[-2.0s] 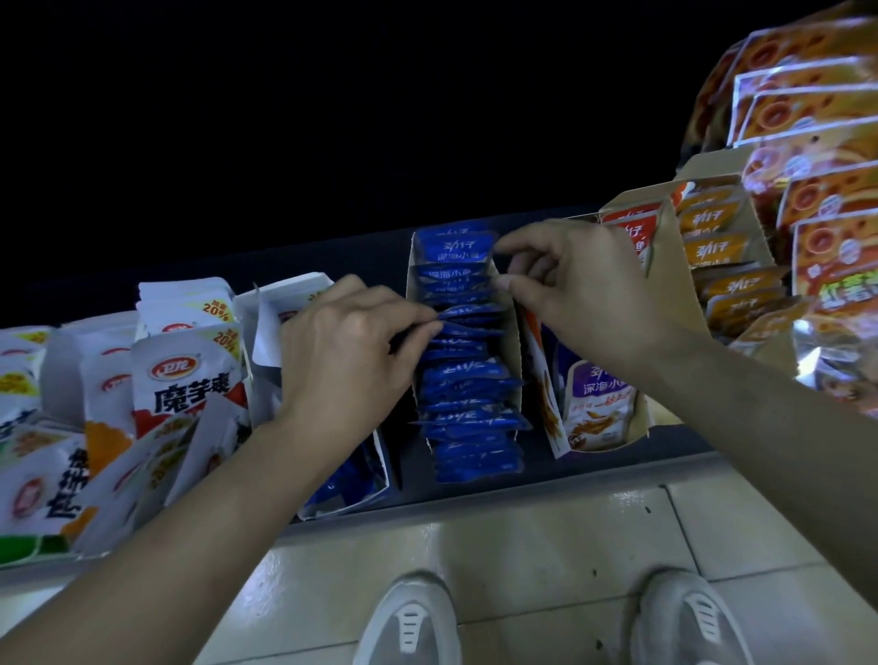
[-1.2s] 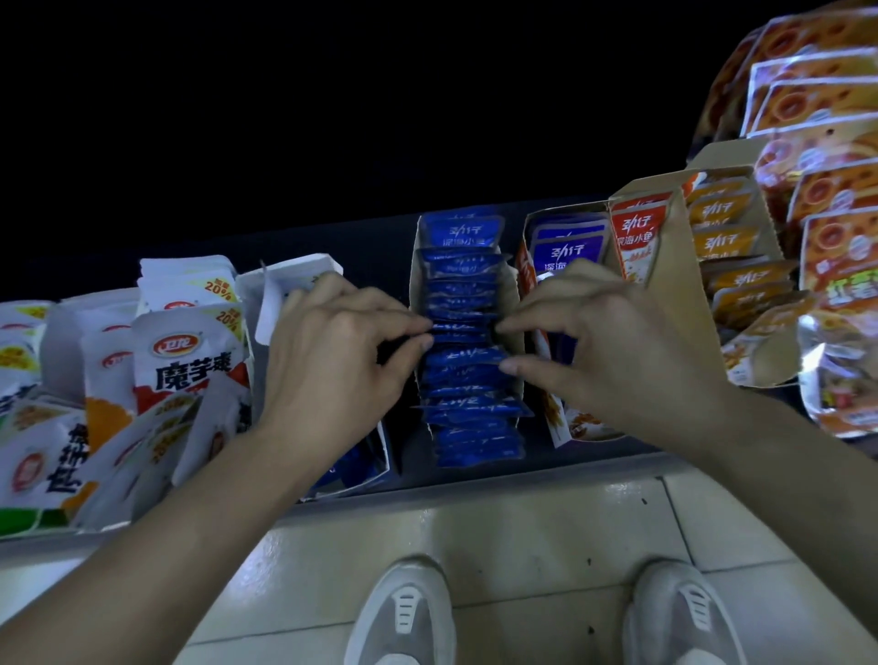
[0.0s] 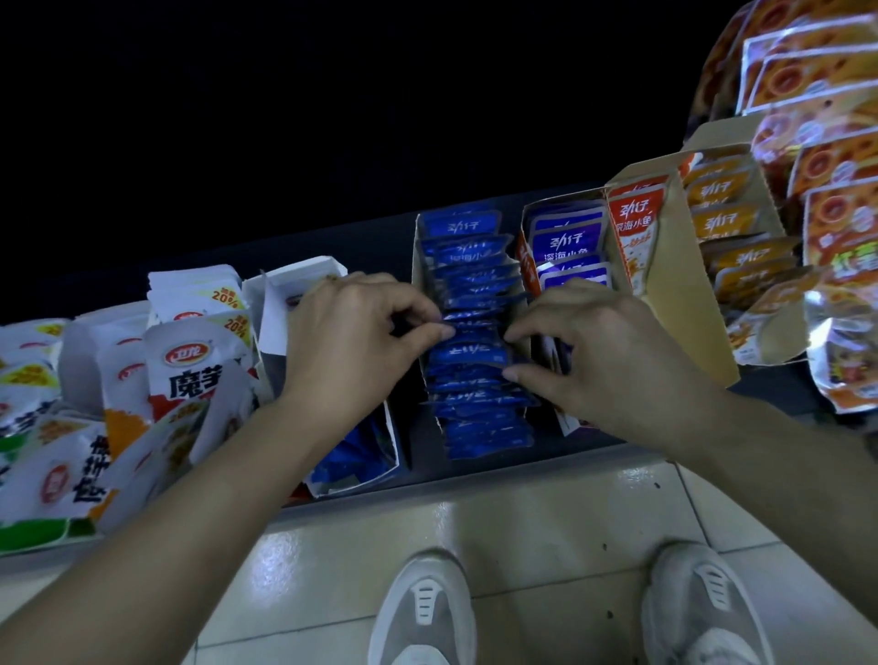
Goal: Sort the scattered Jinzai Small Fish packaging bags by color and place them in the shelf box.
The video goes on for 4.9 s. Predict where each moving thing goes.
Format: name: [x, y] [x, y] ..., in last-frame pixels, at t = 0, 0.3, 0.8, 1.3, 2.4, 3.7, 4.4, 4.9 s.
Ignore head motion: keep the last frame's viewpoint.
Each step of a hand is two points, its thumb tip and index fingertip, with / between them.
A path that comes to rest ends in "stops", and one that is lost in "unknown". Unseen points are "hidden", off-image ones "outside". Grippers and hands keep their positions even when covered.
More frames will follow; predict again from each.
left hand: [452, 323]/[438, 320] [421, 355]/[406, 335] [427, 332]/[423, 332] [439, 320]/[443, 317] [441, 319]/[426, 324] [452, 399]/[443, 385] [449, 391]/[440, 390] [441, 379]/[425, 382]
right hand: [509, 370]/[512, 335] [513, 372]/[512, 359] [532, 351]/[524, 343] [516, 354]/[517, 341] [515, 383]/[519, 353] [510, 352]/[511, 346] [531, 405]/[530, 373] [524, 401]/[524, 394]

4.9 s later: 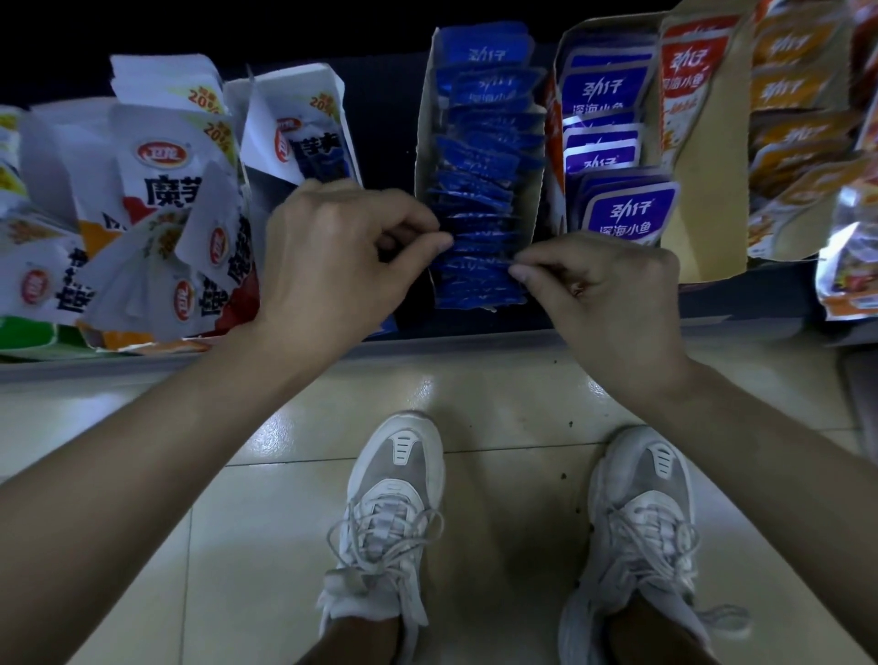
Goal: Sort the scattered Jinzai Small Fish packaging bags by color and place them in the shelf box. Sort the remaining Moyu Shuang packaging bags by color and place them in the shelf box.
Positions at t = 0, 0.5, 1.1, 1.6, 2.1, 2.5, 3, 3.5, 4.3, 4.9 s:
box of blue Jinzai fish packets: [481, 167] [481, 167] [484, 164] [482, 161] [477, 168] [475, 162] [475, 155] [475, 158] [445, 126] [445, 126]
left hand: [441, 222]/[424, 227] [458, 250]/[447, 255] [432, 240]/[440, 160] [465, 188]/[444, 98] [447, 242]/[430, 152] [469, 227]/[437, 244] [403, 300]/[402, 270] [351, 358]/[351, 327] [280, 218]/[252, 124] [244, 205]/[235, 180]
right hand: [524, 261]/[525, 256] [520, 232]/[520, 237] [492, 255]/[498, 177] [474, 209]/[497, 115] [501, 301]/[528, 171] [488, 296]/[526, 223] [458, 328]/[462, 266] [473, 287]/[463, 279] [360, 219]/[347, 171] [369, 205]/[347, 178]

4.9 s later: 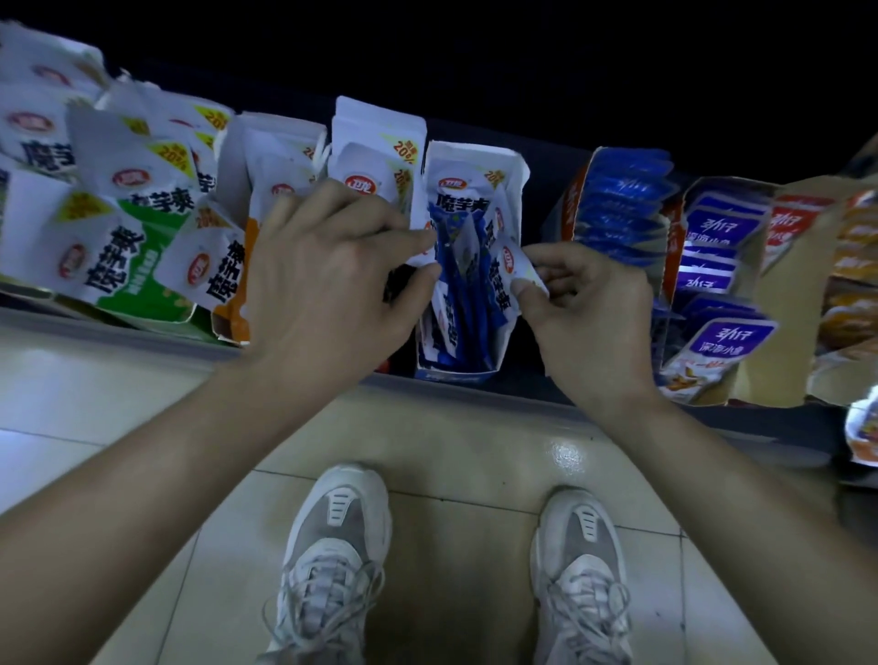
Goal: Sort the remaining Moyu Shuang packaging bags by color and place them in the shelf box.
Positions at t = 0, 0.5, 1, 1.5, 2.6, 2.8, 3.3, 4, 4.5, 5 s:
blue and white Moyu Shuang packet: [508, 281] [497, 227] [476, 227] [471, 225] hidden hidden hidden hidden hidden hidden
blue and white Moyu Shuang packet: [439, 288] [436, 263] [432, 257] [428, 243] [459, 254] [469, 249] [493, 95] [476, 184] [468, 169] [472, 176]
blue and white Moyu Shuang packet: hidden hidden hidden [475, 279] [482, 179] [515, 169] [567, 192] [517, 216] hidden hidden
left hand: [429, 252]/[419, 227] [435, 253]/[419, 235] [423, 253]/[414, 239] [406, 237]/[400, 172] [441, 238]/[480, 180] [485, 183]/[452, 185] outside/[429, 7] [482, 98]/[467, 114] [513, 195]/[480, 125] [464, 136]/[454, 114]
right hand: [520, 275]/[515, 250] [526, 196]/[513, 195] [500, 189]/[520, 154] [495, 260]/[501, 263] [511, 202]/[514, 201] [540, 207]/[545, 209] [578, 229]/[583, 231] [533, 249]/[530, 237] [482, 285]/[489, 234] [477, 325]/[484, 312]

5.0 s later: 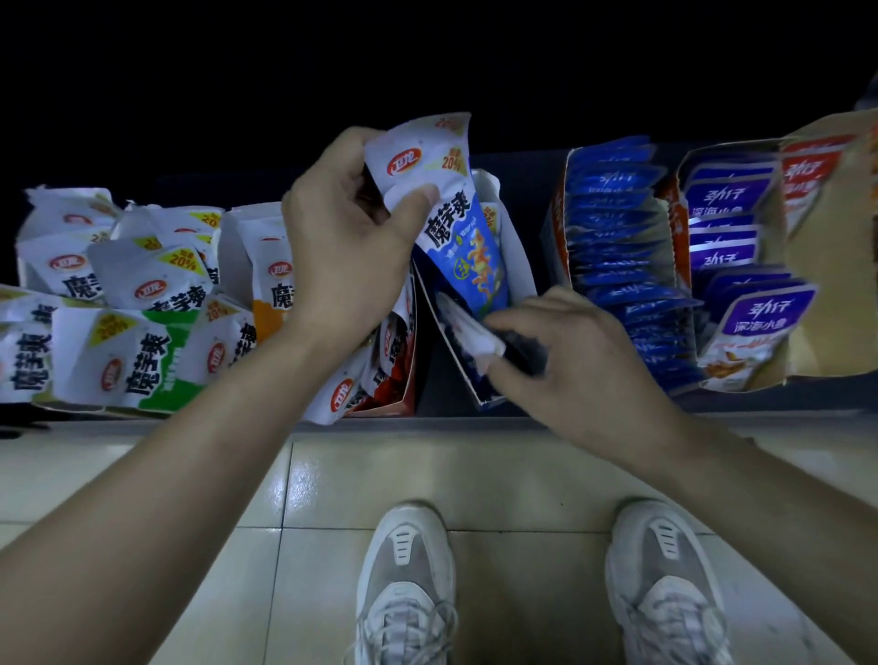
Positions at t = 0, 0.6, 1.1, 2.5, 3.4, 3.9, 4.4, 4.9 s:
white Moyu Shuang display box: [480, 295] [480, 295] [480, 295] [480, 295] [480, 295] [480, 295] [480, 295] [513, 301]
blue and white Moyu Shuang packet: [446, 213] [461, 233] [477, 252] [473, 235] [460, 261] [465, 256] [466, 256] [513, 259]
blue and white Moyu Shuang packet: [473, 340] [485, 364] [485, 357] [475, 351] [494, 341] [501, 334] [512, 343] [519, 330]
left hand: [425, 181]/[410, 164] [441, 192]/[433, 175] [452, 205]/[446, 196] [444, 157]/[450, 150] [451, 220]/[434, 209] [459, 227]/[438, 213] [458, 187]/[441, 192] [485, 223]/[494, 174]
right hand: [480, 358]/[488, 340] [515, 391]/[499, 365] [496, 391]/[501, 346] [484, 381]/[498, 308] [491, 336]/[511, 219] [511, 335]/[492, 262] [535, 349]/[535, 320] [544, 304]/[538, 302]

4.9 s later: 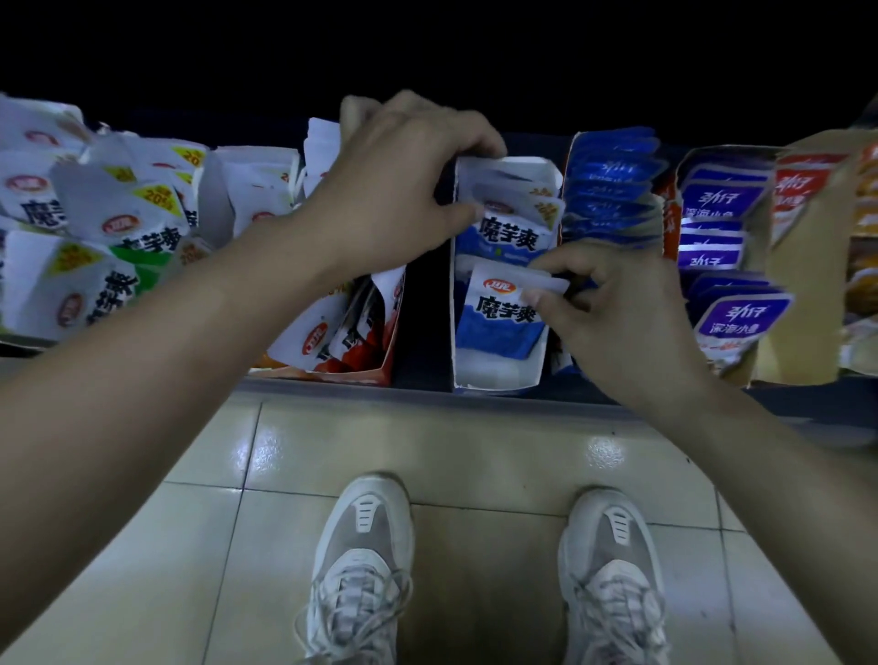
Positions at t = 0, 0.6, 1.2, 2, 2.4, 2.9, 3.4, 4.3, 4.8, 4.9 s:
blue and white Moyu Shuang packet: [508, 236] [475, 269] [495, 287] [502, 285] [497, 285] [507, 287] [518, 268] [508, 316] [504, 305] [503, 307]
blue and white Moyu Shuang packet: [505, 308] [517, 292] [517, 320] [499, 337] [496, 363] [499, 331] [508, 321] [594, 162] [517, 242] [508, 245]
left hand: [484, 195]/[498, 145] [467, 239]/[464, 226] [479, 239]/[476, 224] [477, 245]/[478, 236] [475, 227]/[476, 231] [488, 282]/[492, 261] [490, 275]/[481, 250] [490, 294]/[483, 293] [478, 270]/[452, 267] [466, 267]/[452, 241]
right hand: [533, 285]/[527, 282] [569, 275]/[565, 269] [552, 337]/[540, 289] [549, 300]/[548, 285] [548, 347]/[546, 346] [559, 286]/[553, 274] [568, 271]/[563, 262] [715, 144]/[719, 144] [572, 225]/[577, 227] [546, 237]/[549, 238]

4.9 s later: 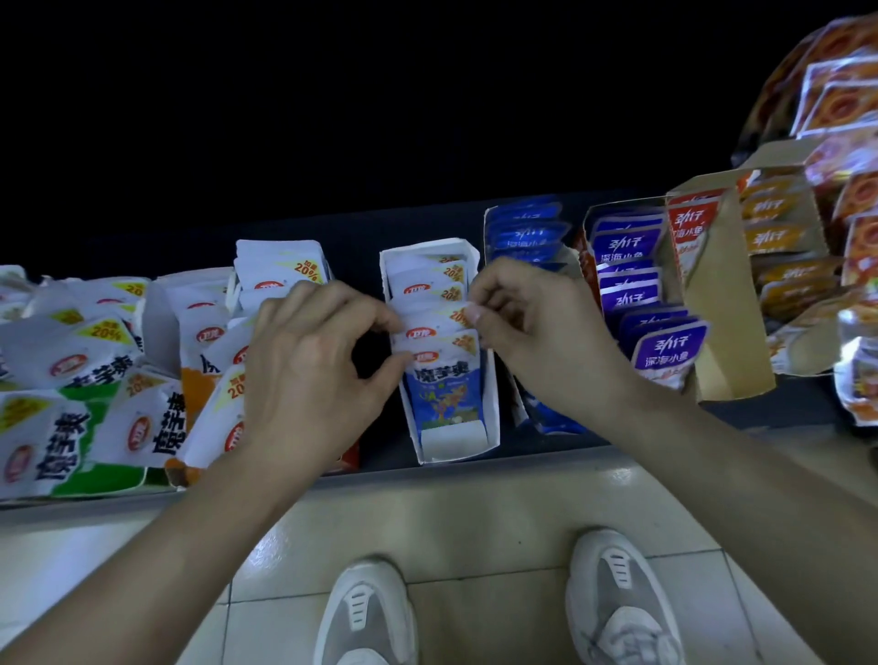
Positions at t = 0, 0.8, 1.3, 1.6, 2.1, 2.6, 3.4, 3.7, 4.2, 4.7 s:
white Moyu Shuang display box: [442, 352] [442, 350] [453, 344] [458, 343] [442, 350] [440, 351] [443, 349] [441, 350] [437, 327] [436, 323]
blue and white Moyu Shuang packet: [444, 381] [441, 372] [451, 331] [462, 372] [442, 362] [441, 387] stops
left hand: [405, 348]/[387, 327] [429, 338]/[405, 284] [410, 264]/[401, 260] [434, 322]/[417, 316] [411, 294]/[403, 276] [418, 302]/[401, 251] [414, 294]/[408, 253] [376, 269]/[383, 235] [362, 480]/[359, 425] [329, 520]/[321, 477]
right hand: [473, 309]/[475, 309] [462, 356]/[461, 273] [454, 299]/[462, 256] [467, 339]/[471, 295] [464, 332]/[457, 256] [453, 345]/[454, 234] [450, 306]/[447, 250] [463, 321]/[459, 263] [400, 445]/[413, 345] [457, 452]/[420, 424]

